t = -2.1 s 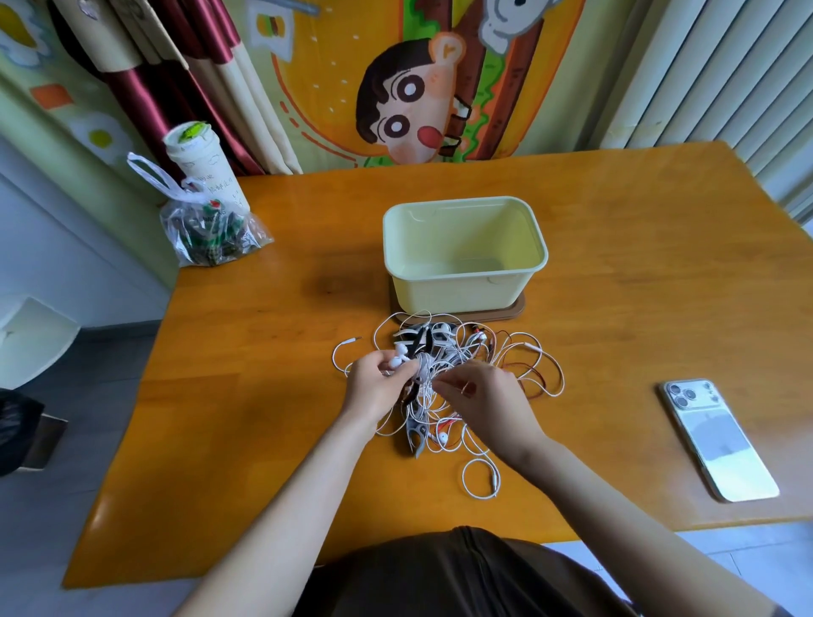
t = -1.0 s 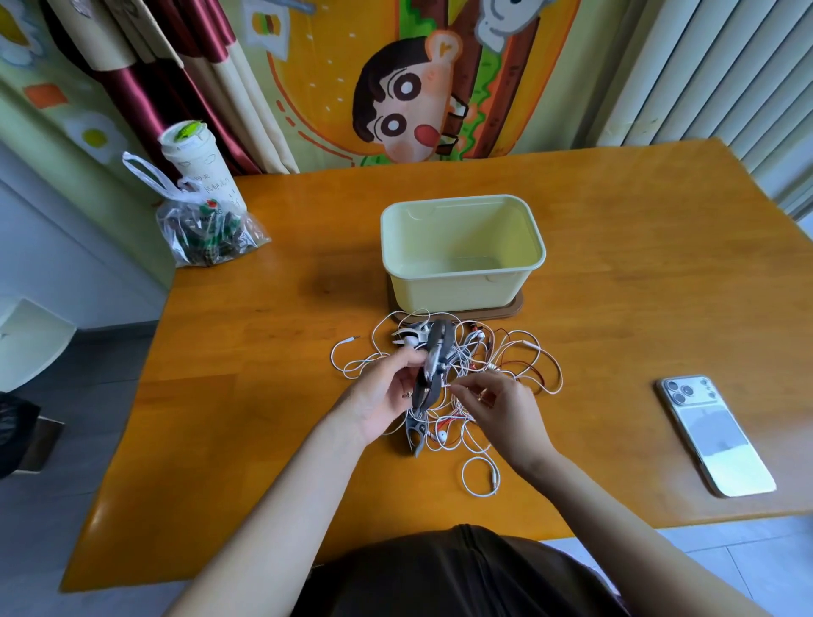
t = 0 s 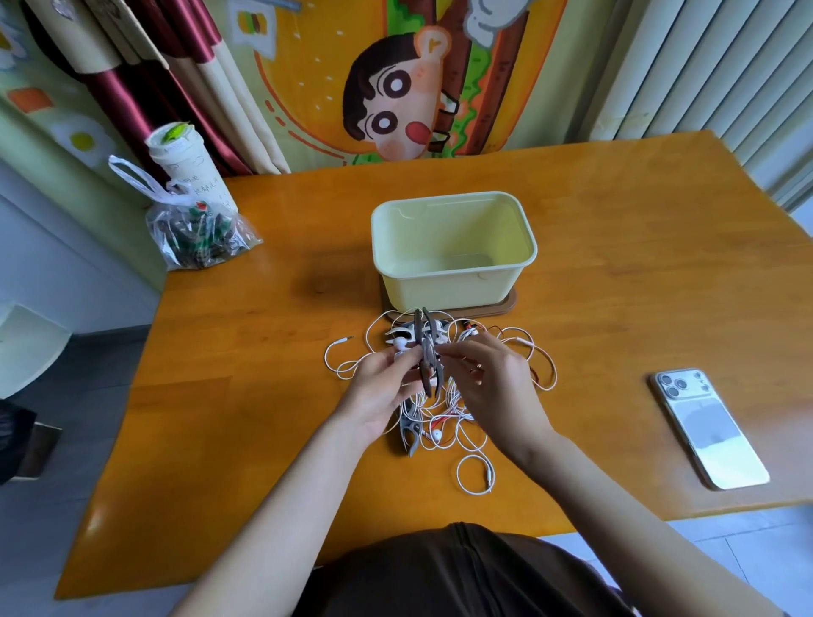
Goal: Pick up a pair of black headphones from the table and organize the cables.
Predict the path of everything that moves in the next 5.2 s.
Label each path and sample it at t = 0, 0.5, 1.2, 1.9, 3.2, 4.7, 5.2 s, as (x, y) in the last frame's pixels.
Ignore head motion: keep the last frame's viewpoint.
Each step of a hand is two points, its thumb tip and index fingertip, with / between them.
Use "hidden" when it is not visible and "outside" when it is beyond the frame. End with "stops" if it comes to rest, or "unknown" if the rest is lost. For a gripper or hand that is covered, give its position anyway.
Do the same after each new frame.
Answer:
black clip wound with white earphones: (428, 351) (442, 342) (437, 352) (455, 350) (459, 333) (473, 344) (468, 334)
left hand: (423, 347)/(431, 352) (435, 342)/(448, 342) (426, 346)/(446, 342) (440, 347)/(460, 348) (453, 338)/(479, 332) (464, 345)/(473, 338) (457, 333)/(470, 322)
right hand: (445, 358)/(435, 348) (460, 356)/(454, 346) (455, 361)/(455, 354) (478, 339)/(472, 336) (490, 323)/(481, 317) (504, 343)/(501, 337) (487, 339)/(483, 326)

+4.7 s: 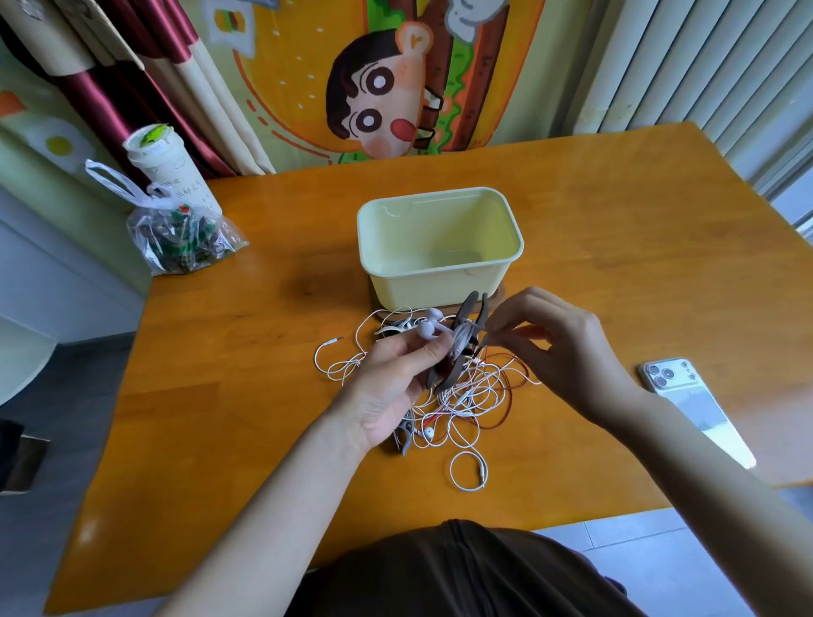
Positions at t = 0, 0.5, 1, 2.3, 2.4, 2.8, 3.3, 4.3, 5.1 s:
black clip wound with white earphones: (460, 341) (454, 331) (441, 323) (442, 332) (440, 332) (457, 313) (460, 322) (463, 328) (445, 321)
left hand: (451, 342)/(460, 335) (443, 330)/(456, 318) (443, 339)/(451, 321) (467, 346)/(453, 311) (469, 346)/(452, 312) (455, 325)/(454, 307) (458, 321)/(469, 315) (460, 329)/(470, 317) (434, 330)/(452, 322)
right hand: (490, 338)/(487, 332) (473, 335)/(468, 323) (453, 345)/(458, 326) (455, 350)/(470, 336) (451, 343)/(467, 328) (451, 324)/(456, 301) (469, 326)/(460, 302) (479, 324)/(464, 315) (455, 343)/(453, 318)

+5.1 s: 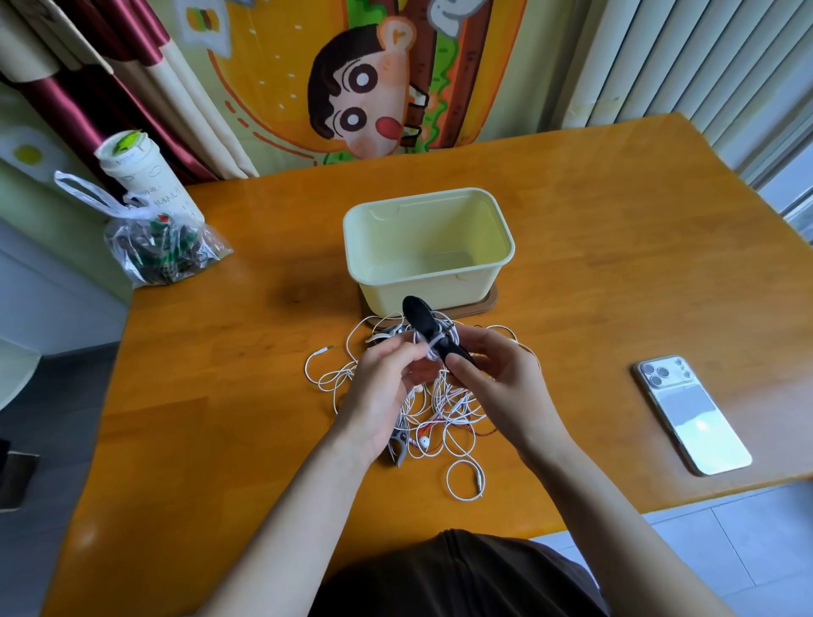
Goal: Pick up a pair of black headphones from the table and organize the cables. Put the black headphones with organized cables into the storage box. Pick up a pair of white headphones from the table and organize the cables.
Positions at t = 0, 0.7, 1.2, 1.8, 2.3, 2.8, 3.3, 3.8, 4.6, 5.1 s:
black clip wound with white earphones: (436, 335) (435, 231) (388, 257) (376, 276) (375, 269) stops
white plastic clip: (392, 334) (392, 334) (392, 334) (392, 334) (392, 334) (393, 331) (397, 319) (373, 344) (298, 401) (298, 401)
tangled white earphones: (441, 405) (441, 405) (441, 405) (441, 405) (441, 405) (441, 405) (441, 405) (441, 405) (432, 384) (426, 378)
left hand: (425, 343)/(443, 335) (363, 254)/(361, 244) (351, 262)/(345, 246) (354, 259)/(345, 240) (341, 262)/(343, 246) (401, 374)/(395, 349) (395, 365)/(393, 351) (377, 350)/(368, 336) (399, 343)/(414, 360) (339, 272)/(354, 278)
right hand: (447, 357)/(444, 331) (439, 260)/(444, 246) (397, 270)/(401, 271) (389, 288)/(391, 292) (392, 237)/(387, 226) (413, 347)/(410, 318) (418, 323)/(422, 330) (416, 370)/(409, 346) (420, 306)/(422, 318) (455, 295)/(465, 312)

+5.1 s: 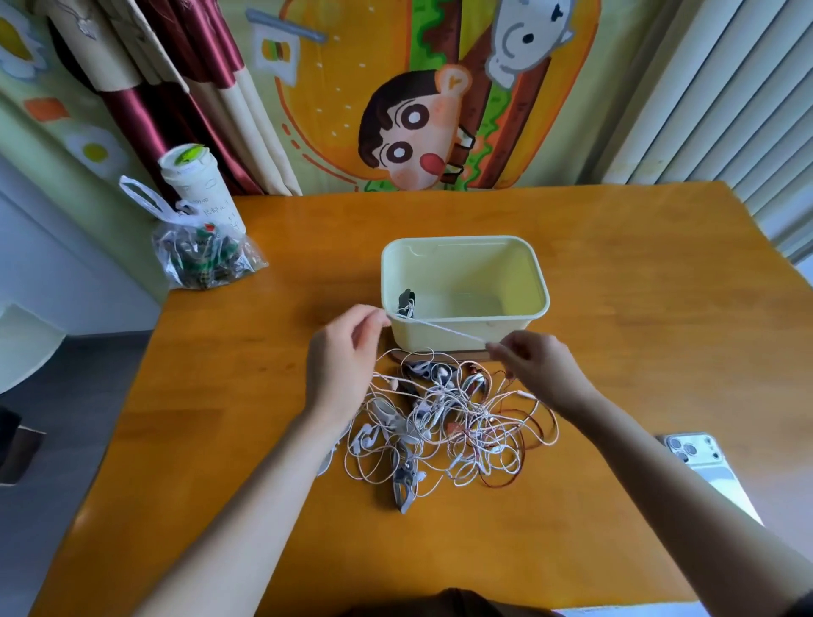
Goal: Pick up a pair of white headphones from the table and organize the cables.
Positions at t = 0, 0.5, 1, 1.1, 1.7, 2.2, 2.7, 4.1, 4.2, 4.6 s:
tangled white earphones: (445, 422) (451, 430) (442, 431) (441, 423) (442, 431) (440, 436) (447, 430) (460, 441) (462, 441) (458, 431)
left hand: (379, 312)/(392, 319) (446, 372)/(425, 309) (389, 339)/(406, 357) (358, 342)/(376, 353) (426, 334)/(441, 345) (412, 362)/(426, 381) (372, 424)/(371, 440) (492, 320)/(501, 326) (491, 338)/(495, 345) (404, 390)/(408, 413)
right hand: (487, 345)/(496, 363) (415, 348)/(428, 362) (445, 395)/(465, 411) (470, 410)/(475, 425) (438, 329)/(431, 330) (437, 387)/(436, 346) (552, 346)/(534, 352) (497, 372)/(477, 302) (481, 351)/(464, 323) (597, 321)/(569, 337)

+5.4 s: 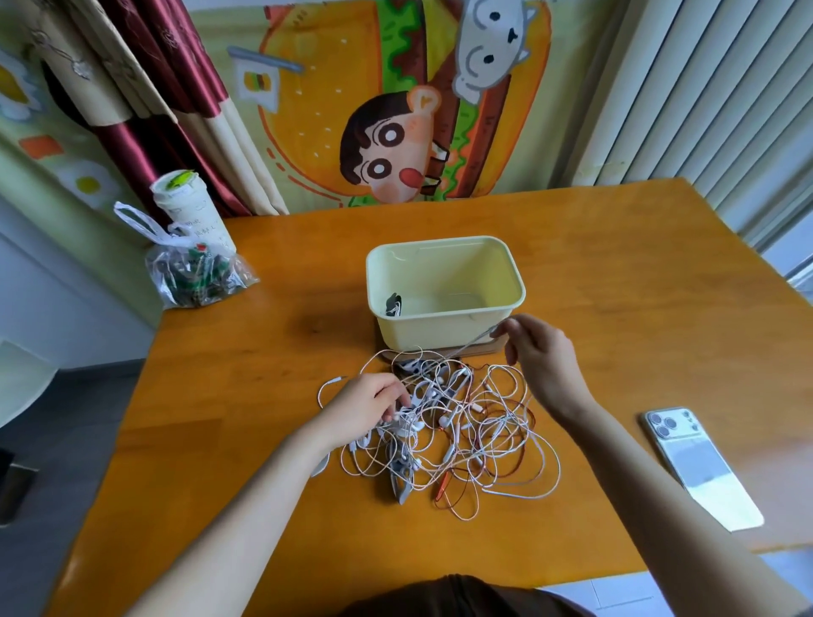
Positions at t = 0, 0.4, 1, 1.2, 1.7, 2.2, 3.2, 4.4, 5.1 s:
gray plastic clip: (400, 475) (387, 435) (383, 445) (383, 445) (397, 432) (411, 420) (413, 432) (404, 442) (381, 489)
left hand: (397, 383)/(408, 406) (418, 312)/(430, 334) (417, 390)/(418, 402) (404, 404)/(411, 423) (427, 402)/(432, 422) (431, 428)/(428, 412) (410, 413)/(417, 408) (399, 430)/(420, 419) (444, 396)/(450, 377)
right hand: (509, 318)/(492, 337) (508, 353)/(503, 352) (461, 342)/(452, 354) (485, 325)/(472, 336) (425, 429)/(418, 392) (445, 382)/(448, 400) (430, 410)/(441, 424) (449, 393)/(455, 404) (439, 383)/(442, 391)

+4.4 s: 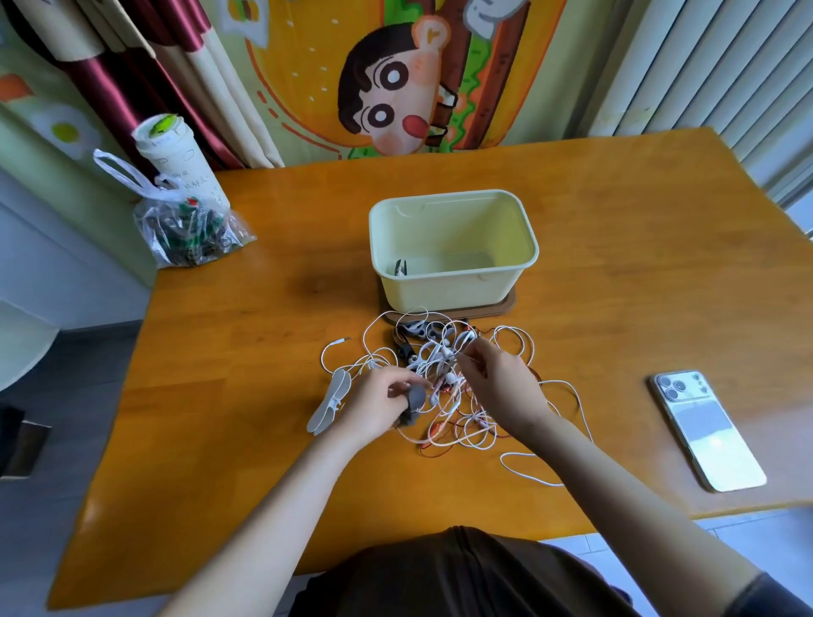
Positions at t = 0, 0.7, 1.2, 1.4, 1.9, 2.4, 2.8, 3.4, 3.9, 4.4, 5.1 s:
gray plastic clip: (412, 405) (388, 451) stops
left hand: (405, 392)/(427, 381) (453, 359)/(459, 339) (438, 371)/(440, 364) (421, 373)/(443, 361) (439, 370)/(444, 340) (437, 377)/(440, 375) (416, 363)/(421, 369) (387, 347)/(392, 354) (395, 370)/(398, 374) (435, 401)/(444, 398) (351, 338)/(370, 348)
right hand: (458, 355)/(464, 367) (448, 345)/(451, 354) (467, 331)/(468, 342) (466, 336)/(465, 344) (452, 342)/(450, 351) (478, 326)/(478, 338) (480, 327)/(477, 337) (453, 346)/(454, 357) (444, 353)/(445, 365) (461, 326)/(461, 338) (478, 357)/(483, 375)

